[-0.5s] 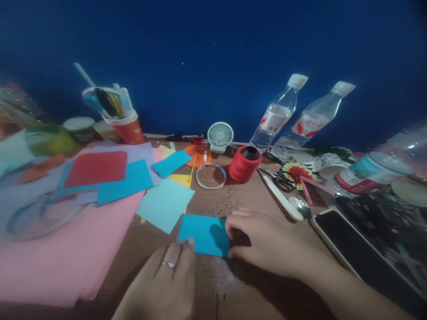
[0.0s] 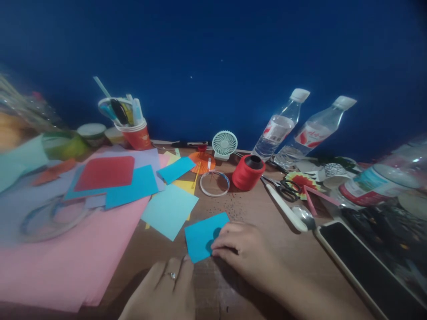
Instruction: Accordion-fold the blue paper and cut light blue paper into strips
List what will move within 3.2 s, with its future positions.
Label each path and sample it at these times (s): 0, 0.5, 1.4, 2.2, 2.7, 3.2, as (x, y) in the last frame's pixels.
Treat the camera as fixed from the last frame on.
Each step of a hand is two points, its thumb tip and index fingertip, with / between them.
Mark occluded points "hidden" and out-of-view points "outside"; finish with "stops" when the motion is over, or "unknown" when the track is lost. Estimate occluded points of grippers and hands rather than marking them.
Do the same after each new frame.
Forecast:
creased blue paper sheet: (207, 237) (210, 237) (207, 235) (213, 245) (217, 245) (217, 244)
right hand: (214, 251)/(209, 254) (240, 237)/(241, 243) (222, 246)/(216, 250) (226, 259)/(226, 268) (231, 257)/(235, 265) (230, 257)/(238, 263)

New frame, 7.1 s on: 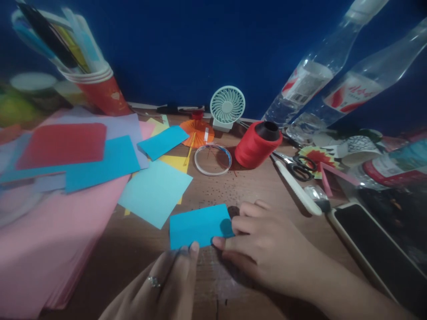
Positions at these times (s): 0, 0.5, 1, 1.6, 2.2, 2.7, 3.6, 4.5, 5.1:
creased blue paper sheet: (201, 227) (203, 221) (203, 224) (200, 259) (207, 272) (210, 266) (223, 263) (209, 248) (203, 259)
right hand: (224, 252)/(226, 253) (231, 239)/(226, 238) (219, 240)/(217, 244) (215, 264)/(222, 248) (216, 260)/(221, 236) (224, 244)/(225, 227) (225, 224)/(221, 215) (240, 219)/(234, 221) (234, 228)/(226, 230)

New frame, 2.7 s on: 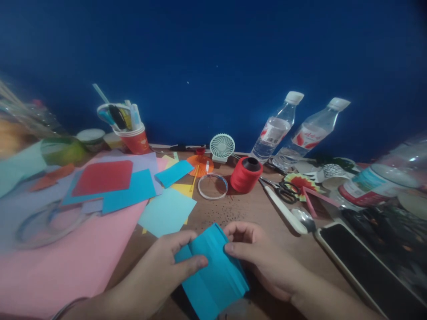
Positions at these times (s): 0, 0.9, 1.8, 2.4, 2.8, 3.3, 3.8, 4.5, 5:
creased blue paper sheet: (212, 271) (222, 268) (211, 257) (207, 265) (209, 263) (209, 258) (210, 260) (210, 260) (207, 264)
left hand: (211, 254)/(209, 255) (206, 250)/(207, 233) (194, 239)/(188, 233) (196, 237)/(197, 240) (199, 241)/(198, 236) (199, 239)/(197, 239) (198, 243)/(198, 252) (201, 246)/(203, 245) (201, 239)/(203, 246)
right hand: (222, 250)/(224, 240) (223, 237)/(220, 230) (235, 233)/(230, 234) (231, 241)/(224, 241) (228, 245)/(224, 236) (229, 241)/(225, 236) (217, 252)/(212, 245) (223, 244)/(222, 234) (225, 236)/(223, 241)

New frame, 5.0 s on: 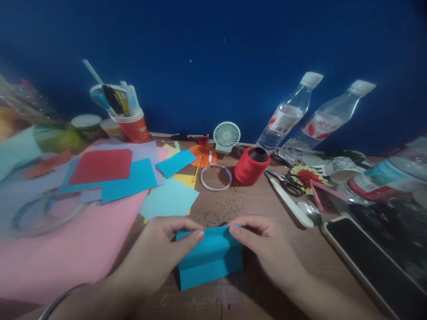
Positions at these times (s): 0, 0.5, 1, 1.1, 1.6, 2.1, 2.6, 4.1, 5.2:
creased blue paper sheet: (210, 256) (211, 260) (203, 273) (203, 274) (199, 276) (213, 257) (213, 255) (212, 253) (212, 251)
left hand: (203, 230)/(205, 237) (205, 233)/(211, 230) (205, 237)/(211, 238) (205, 238)/(211, 239) (204, 240)/(211, 241) (206, 242)/(211, 247) (200, 247)/(205, 261) (201, 230)/(207, 235) (204, 235)/(212, 237)
right hand: (229, 228)/(226, 233) (228, 233)/(222, 230) (223, 243)/(212, 246) (225, 244)/(214, 247) (222, 252)/(212, 250) (221, 246)/(217, 250) (225, 250)/(225, 257) (237, 226)/(229, 223) (227, 236)/(219, 229)

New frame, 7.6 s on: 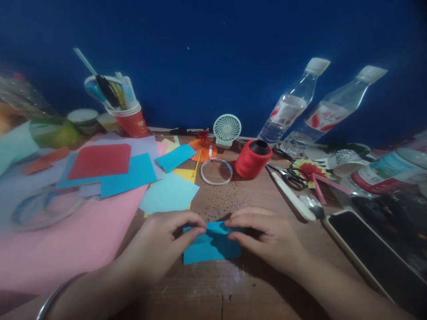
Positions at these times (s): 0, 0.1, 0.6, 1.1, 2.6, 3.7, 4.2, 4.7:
creased blue paper sheet: (212, 243) (212, 242) (216, 242) (216, 246) (210, 259) stops
left hand: (202, 226)/(205, 232) (202, 226)/(205, 233) (201, 227)/(206, 230) (201, 231)/(209, 233) (199, 235)/(207, 240) (193, 246)/(201, 248) (189, 247)/(200, 250) (179, 242)/(181, 252)
right hand: (231, 236)/(223, 229) (231, 237)/(225, 228) (237, 223)/(232, 226) (225, 239)/(223, 210) (222, 234)/(218, 238) (229, 239)/(220, 242) (231, 237)/(227, 241) (230, 233)/(226, 244)

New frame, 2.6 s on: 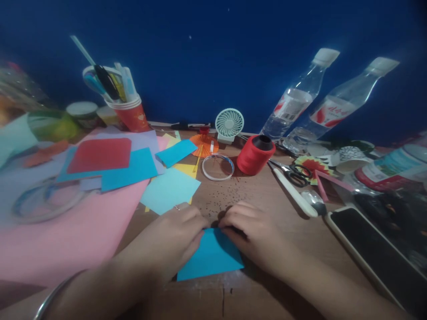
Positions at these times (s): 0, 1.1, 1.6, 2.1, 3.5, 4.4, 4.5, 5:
left hand: (200, 230)/(208, 234) (194, 240)/(202, 242) (190, 241)/(201, 244) (180, 236)/(182, 246) (179, 231)/(180, 246) (180, 253)/(179, 265) (185, 250)/(180, 261) (196, 235)/(199, 246)
right hand: (223, 228)/(220, 233) (231, 234)/(221, 236) (233, 232)/(228, 236) (231, 228)/(227, 238) (225, 239)/(219, 234) (241, 240)/(232, 238) (233, 238)/(237, 238) (231, 230)/(229, 234)

